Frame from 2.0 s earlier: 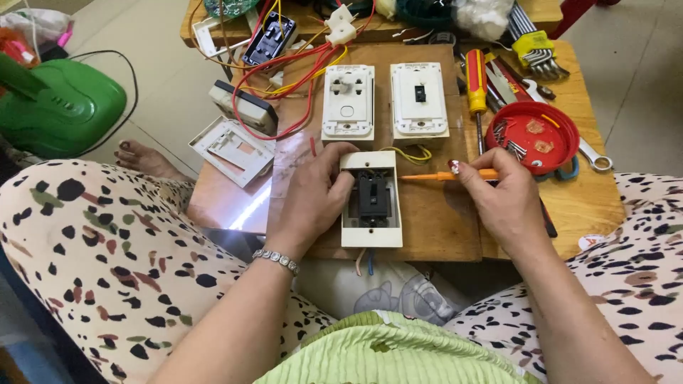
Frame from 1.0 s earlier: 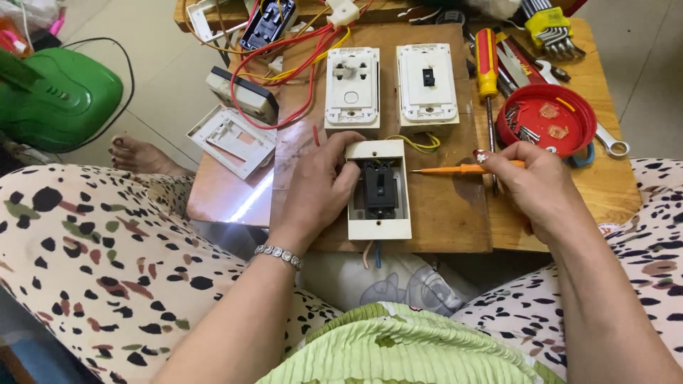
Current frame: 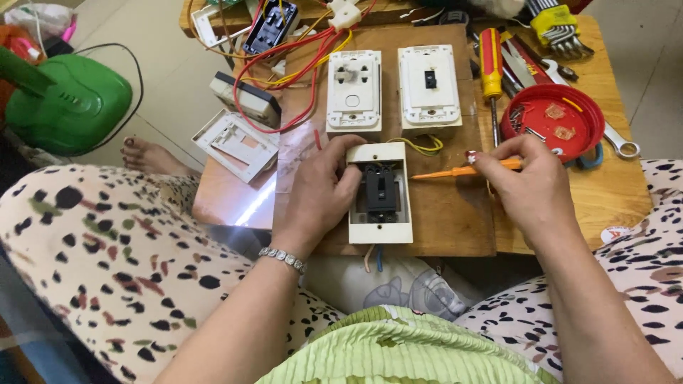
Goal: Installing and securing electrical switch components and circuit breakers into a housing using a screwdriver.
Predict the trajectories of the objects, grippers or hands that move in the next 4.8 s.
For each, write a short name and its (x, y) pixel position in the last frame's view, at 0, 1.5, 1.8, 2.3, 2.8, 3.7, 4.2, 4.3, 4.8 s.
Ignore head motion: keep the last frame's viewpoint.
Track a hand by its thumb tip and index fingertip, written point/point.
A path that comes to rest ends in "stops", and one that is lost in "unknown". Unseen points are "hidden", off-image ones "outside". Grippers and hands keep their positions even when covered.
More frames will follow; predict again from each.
orange tester screwdriver: (465, 171) (428, 144) (427, 144) (423, 146) (423, 147) (403, 149) (408, 146) (404, 146) (394, 144)
left hand: (351, 171)/(360, 145) (354, 176)/(367, 146) (355, 177)/(366, 147) (355, 175)/(366, 146) (350, 167)/(356, 163) (351, 164)/(354, 175) (349, 163)/(354, 172) (350, 165)/(355, 173) (387, 181)/(390, 158)
right hand: (480, 159)/(494, 165) (430, 125)/(439, 127) (429, 127)/(438, 124) (426, 128)/(435, 127) (427, 138)/(430, 128) (402, 150)/(398, 135) (412, 147)/(397, 128) (404, 146)/(396, 129) (384, 154)/(380, 139)

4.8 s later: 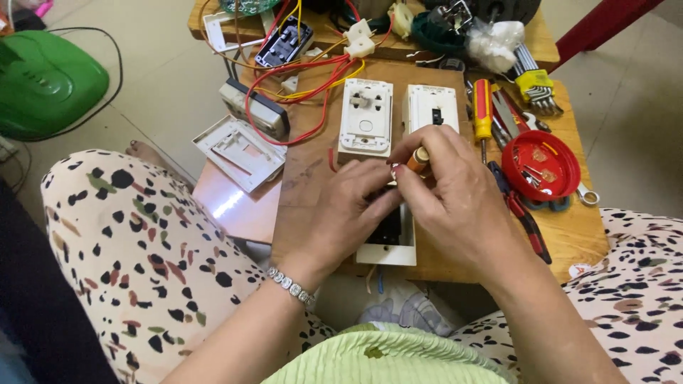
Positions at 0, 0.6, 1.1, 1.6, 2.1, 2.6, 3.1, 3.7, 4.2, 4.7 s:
orange tester screwdriver: (415, 164) (417, 167) (417, 164) (399, 170) (411, 176) (411, 176) (420, 177) (419, 185) hidden hidden
left hand: (398, 197)/(404, 176) (400, 191)/(403, 180) (406, 186)/(402, 182) (410, 183)/(405, 193) (412, 183)/(406, 189) (416, 186)/(407, 177) (402, 217)/(389, 158) (410, 196)/(415, 189) (397, 194)/(402, 188) (392, 192)/(395, 186)
right hand: (406, 172)/(403, 158) (407, 182)/(402, 164) (411, 183)/(401, 163) (418, 89)/(390, 155) (410, 80)/(406, 167) (452, 73)/(391, 125) (483, 67)/(417, 133) (419, 101)/(399, 87) (430, 99)/(393, 126) (400, 104)/(383, 137)

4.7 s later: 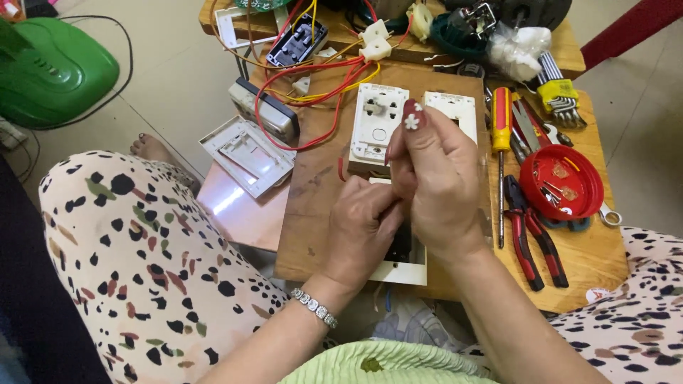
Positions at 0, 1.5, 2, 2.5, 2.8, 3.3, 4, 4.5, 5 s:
orange tester screwdriver: hidden (440, 182) (459, 191) (465, 194) (461, 196) (520, 244) (491, 259) (487, 254) (478, 250)
left hand: (401, 206)/(406, 200) (426, 216)/(421, 189) (345, 167)/(366, 172) (354, 171)/(371, 178) (355, 173)/(370, 178) (370, 182)/(375, 170) (413, 219)/(379, 151) (405, 209)/(384, 155) (408, 217)/(405, 204)
right hand: (417, 119)/(397, 153) (441, 190)/(444, 173) (462, 195)/(456, 178) (472, 202)/(468, 168) (464, 203)/(455, 180) (541, 167)/(522, 157) (455, 193)/(457, 191) (483, 173)/(462, 180) (479, 170)/(454, 183)

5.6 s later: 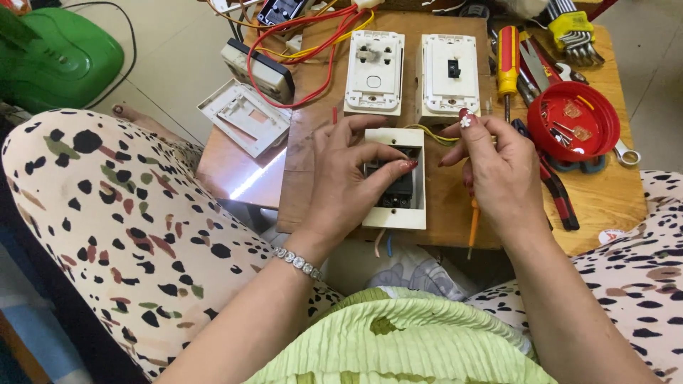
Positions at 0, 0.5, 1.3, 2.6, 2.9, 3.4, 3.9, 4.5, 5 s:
orange tester screwdriver: (475, 203) (475, 201) (438, 177) (453, 224) (460, 223) (462, 223) (454, 223) (471, 201) (481, 164)
left hand: (408, 167)/(403, 163) (403, 154)/(391, 136) (370, 158)/(365, 125) (365, 152)/(372, 131) stops
right hand: (471, 118)/(448, 136) (466, 119)/(449, 139) (415, 174)/(429, 194) (413, 159)/(418, 146) (416, 166)/(420, 142) (415, 170)/(419, 139) (416, 165)/(413, 149) (483, 139)/(462, 141) (523, 130)/(512, 140)

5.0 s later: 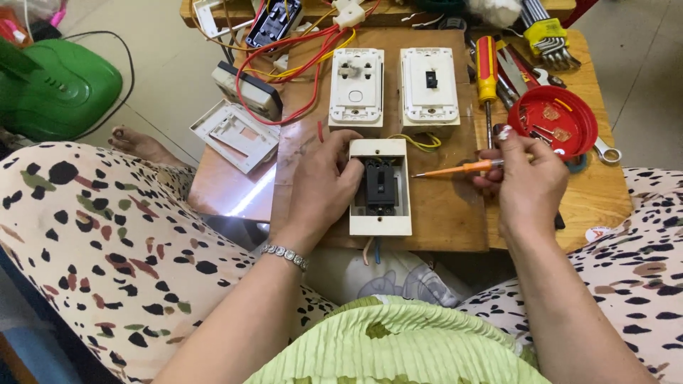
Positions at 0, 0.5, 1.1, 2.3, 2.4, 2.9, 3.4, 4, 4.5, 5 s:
orange tester screwdriver: (470, 167) (461, 168) (462, 165) (457, 171) (457, 172) (459, 167) (455, 171) (460, 170) (476, 154) (478, 157)
right hand: (508, 132)/(498, 142) (482, 144)/(478, 168) (490, 144)/(490, 157) (485, 146)/(485, 168) (485, 150)/(483, 169) (491, 143)/(486, 160) (491, 147)/(484, 175) (502, 144)/(491, 172) (524, 134)/(524, 147) (526, 135)/(526, 143)

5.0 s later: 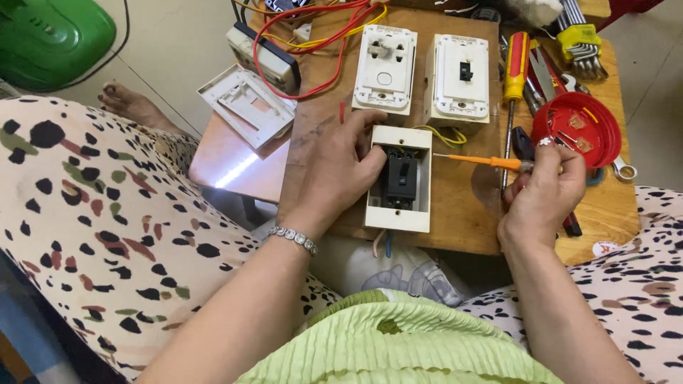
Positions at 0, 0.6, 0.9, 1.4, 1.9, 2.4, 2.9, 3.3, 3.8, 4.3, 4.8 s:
orange tester screwdriver: (495, 162) (485, 192) (483, 209) (478, 224) (478, 223) (476, 221) (478, 225) (470, 234) (483, 233) (470, 233) (472, 233)
left hand: (372, 152)/(382, 120) (371, 169)/(365, 157) (380, 231)/(371, 204) (377, 243)/(372, 208) (381, 241)/(375, 212) (388, 250)/(371, 213) (380, 240)/(367, 214) (382, 245)/(370, 216) (383, 243)/(366, 215) (382, 241)/(368, 213) (383, 244)/(374, 203)
right hand: (548, 146)/(547, 153) (528, 171)/(528, 158) (527, 195)/(522, 183) (514, 205)/(512, 200) (498, 216)/(499, 219) (498, 212)/(498, 218) (509, 216)/(502, 227) (498, 225)/(496, 241) (502, 231)/(513, 237) (495, 224)/(495, 240) (498, 226)/(498, 235)

